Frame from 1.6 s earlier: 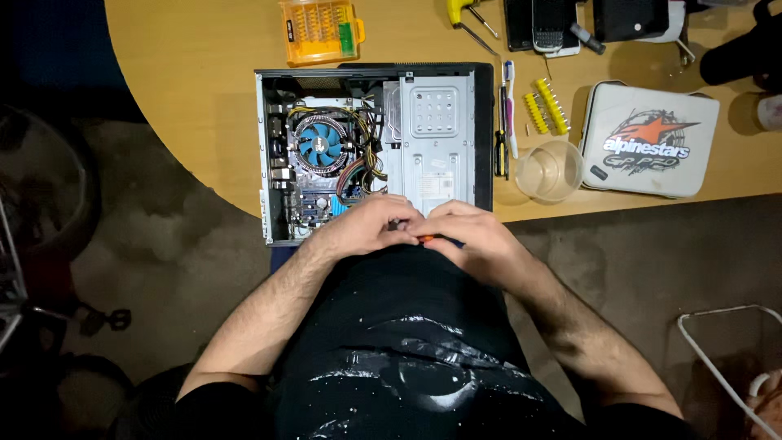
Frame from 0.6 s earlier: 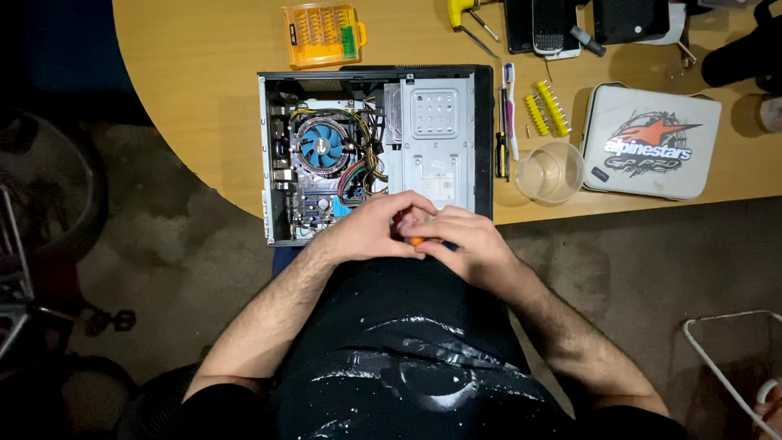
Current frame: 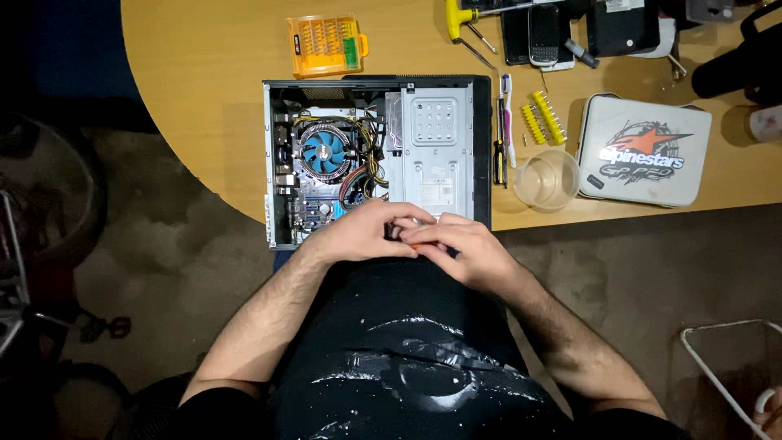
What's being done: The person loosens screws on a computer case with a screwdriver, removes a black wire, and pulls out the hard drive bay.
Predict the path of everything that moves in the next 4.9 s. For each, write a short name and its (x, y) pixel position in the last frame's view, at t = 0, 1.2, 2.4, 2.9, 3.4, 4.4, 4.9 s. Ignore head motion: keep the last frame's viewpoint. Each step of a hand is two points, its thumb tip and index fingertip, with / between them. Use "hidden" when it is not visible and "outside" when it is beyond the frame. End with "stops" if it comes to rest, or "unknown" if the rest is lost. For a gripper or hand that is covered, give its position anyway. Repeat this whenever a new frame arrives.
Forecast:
orange-handled screwdriver: (417, 246) hidden (452, 224) hidden hidden (458, 215) (458, 215)
left hand: (417, 258)/(433, 225) (418, 255)/(410, 246) (418, 242)/(411, 238) (417, 220)/(426, 218) (438, 224)/(446, 217) (368, 223)/(367, 216) (396, 218)/(388, 211)
right hand: (417, 249)/(407, 242) (417, 239)/(398, 237) (446, 226)/(443, 214) (424, 225)/(424, 220) (497, 195)/(498, 190) (446, 216)/(443, 193) (443, 209)/(439, 205)

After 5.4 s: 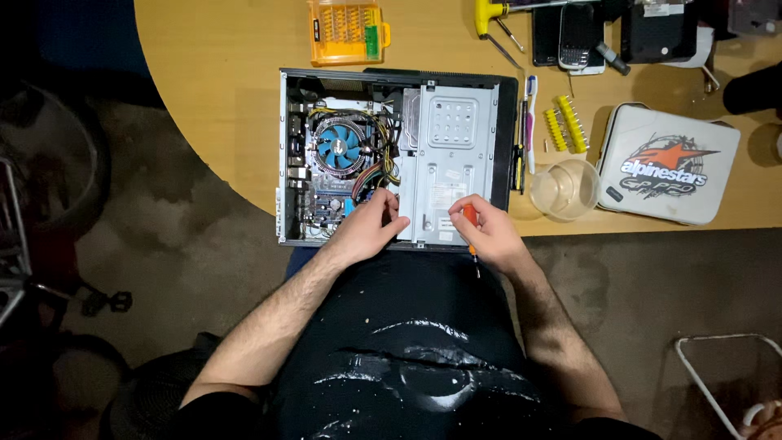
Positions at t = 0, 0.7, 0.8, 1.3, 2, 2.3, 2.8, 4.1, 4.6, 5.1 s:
orange-handled screwdriver: (470, 220) (456, 174) (448, 159) (424, 130) (421, 132) (421, 129) (420, 130) (424, 170) (473, 136) (486, 180)
black SATA cable: hidden hidden hidden hidden hidden hidden hidden (397, 167) (418, 165) (415, 184)
left hand: (405, 222)/(394, 211) (403, 171)/(398, 174) (400, 143)/(390, 147) (402, 118)/(396, 129) (401, 123)/(393, 125) (399, 121)/(395, 125) (401, 123)/(396, 127) (376, 147)/(385, 141) (375, 180)/(373, 166) (395, 159)/(394, 153)
right hand: (458, 215)/(453, 210) (446, 173)/(434, 176) (425, 163)/(429, 145) (416, 130)/(420, 111) (407, 133)/(417, 116) (405, 136)/(418, 113) (406, 138)/(419, 115) (414, 165)/(411, 158) (456, 121)/(457, 121) (458, 188)/(449, 189)

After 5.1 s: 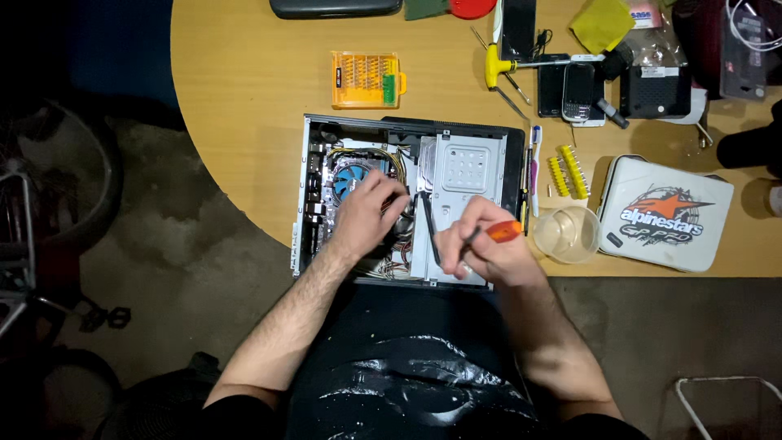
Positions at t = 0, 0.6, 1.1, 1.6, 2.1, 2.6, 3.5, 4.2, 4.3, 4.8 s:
orange-handled screwdriver: (499, 232) (510, 206) (516, 211) (461, 230) (456, 232) (457, 231) (456, 230) (455, 229) (456, 233) (475, 230)
black SATA cable: (431, 232) (434, 225) (443, 212) (421, 220) (419, 220) (420, 223) (421, 223) (420, 219) (417, 215) (422, 219)
left hand: (408, 199)/(407, 194) (382, 189)/(388, 186) (379, 225)/(383, 219) (387, 258)/(385, 257) (380, 238)/(382, 240) (398, 244)/(391, 245) (394, 244)/(386, 245) (400, 237)/(392, 240) (394, 243)/(397, 244) (388, 270)/(385, 260)
right hand: (473, 239)/(463, 238) (494, 185)/(492, 169) (484, 199)/(500, 163) (450, 222)/(445, 204) (447, 219)/(445, 213) (447, 219)/(445, 214) (447, 217)/(445, 212) (446, 219)/(445, 214) (442, 226)/(443, 219) (451, 224)/(455, 216)

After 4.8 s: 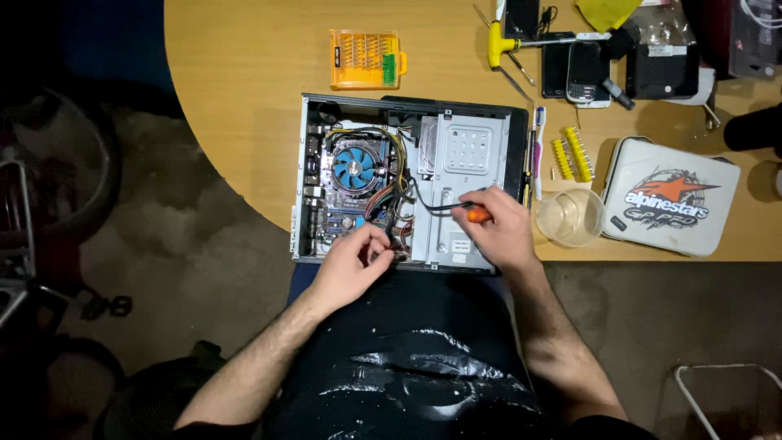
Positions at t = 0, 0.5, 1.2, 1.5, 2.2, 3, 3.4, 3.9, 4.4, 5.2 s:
orange-handled screwdriver: (478, 215) (468, 205) (459, 236) (442, 214) (419, 201) (429, 182) (425, 179) (421, 182) (466, 219) (457, 234)
black SATA cable: (424, 204) (430, 187) (420, 216) (418, 219) (422, 218) (426, 217) (423, 210) (425, 210) (435, 211) (399, 249)
left hand: (390, 256)/(386, 246) (403, 228)/(398, 202) (410, 146)/(422, 142) (395, 172)/(409, 163) (398, 213)/(413, 193) (406, 229)/(404, 207) (413, 232)/(401, 204) (411, 235)/(404, 203) (397, 208)/(410, 209) (416, 224)/(416, 216)
right hand: (453, 209)/(458, 201) (452, 192)/(455, 194) (444, 231)/(447, 229) (440, 220)/(436, 170) (411, 200)/(401, 165) (421, 167)/(415, 160) (417, 164)/(411, 159) (415, 170)/(409, 165) (445, 194)/(439, 188) (433, 214)/(423, 200)

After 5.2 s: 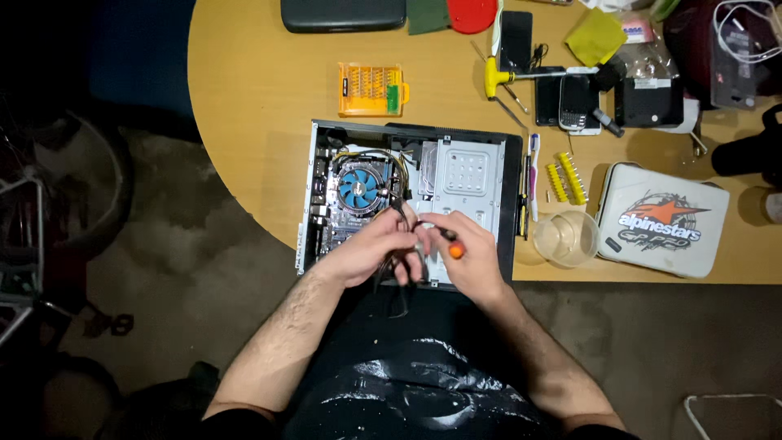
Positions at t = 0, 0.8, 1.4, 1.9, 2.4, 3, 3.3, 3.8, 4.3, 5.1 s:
orange-handled screwdriver: (456, 249) (446, 249) (457, 243) (453, 245) (434, 236) (462, 109) (469, 112) (467, 194) (433, 179) (428, 184)
black SATA cable: (401, 263) (420, 249) (407, 230) (396, 242) (394, 209) (447, 94) (445, 102) (456, 104) stops
left hand: (417, 240)/(417, 232) (431, 272)/(428, 234) (382, 216)/(387, 245) (375, 220)/(396, 234) (382, 204)/(401, 202) (436, 217)/(422, 177) (423, 222)/(426, 209) (409, 200)/(410, 205) (415, 164)/(419, 150) (415, 166)/(419, 154)
right hand: (433, 230)/(423, 217) (428, 241)/(431, 229) (427, 235)/(414, 226) (414, 241)/(428, 223) (394, 241)/(407, 212) (466, 120)/(465, 102) (459, 118)/(466, 101) (457, 200)/(453, 195) (419, 189)/(426, 158) (413, 186)/(418, 166)

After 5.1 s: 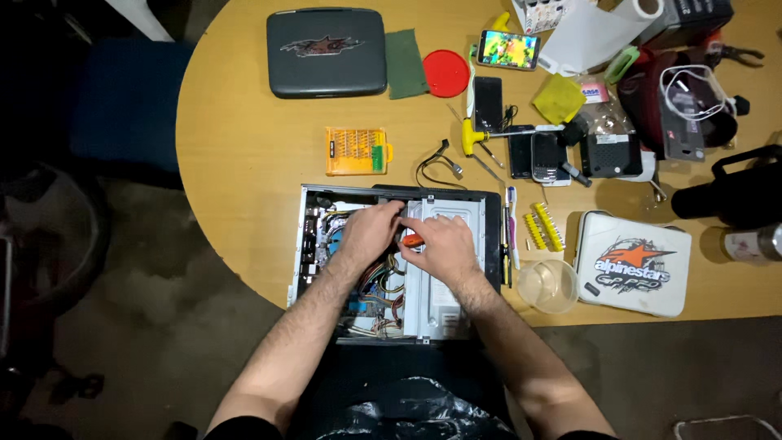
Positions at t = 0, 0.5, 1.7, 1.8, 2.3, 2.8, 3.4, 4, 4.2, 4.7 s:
orange-handled screwdriver: (413, 241) (412, 239) (415, 241) (418, 237) (452, 249) (439, 257) (490, 254) (485, 298) (479, 315) (501, 307)
left hand: (399, 221)/(403, 208) (399, 220)/(401, 208) (383, 218)/(378, 200) (389, 226)/(390, 220) (407, 249)/(404, 235) (411, 236)/(406, 238) (402, 260)/(401, 254) (409, 329)/(399, 300) (408, 320)/(399, 295) (411, 310)/(397, 286)
right hand: (399, 243)/(403, 225) (400, 243)/(402, 224) (402, 243)/(407, 219) (404, 242)/(410, 219) (451, 257)/(450, 244) (441, 264)/(443, 253) (486, 261)/(479, 251) (475, 301)/(472, 301) (472, 313)/(466, 318) (492, 310)/(479, 310)

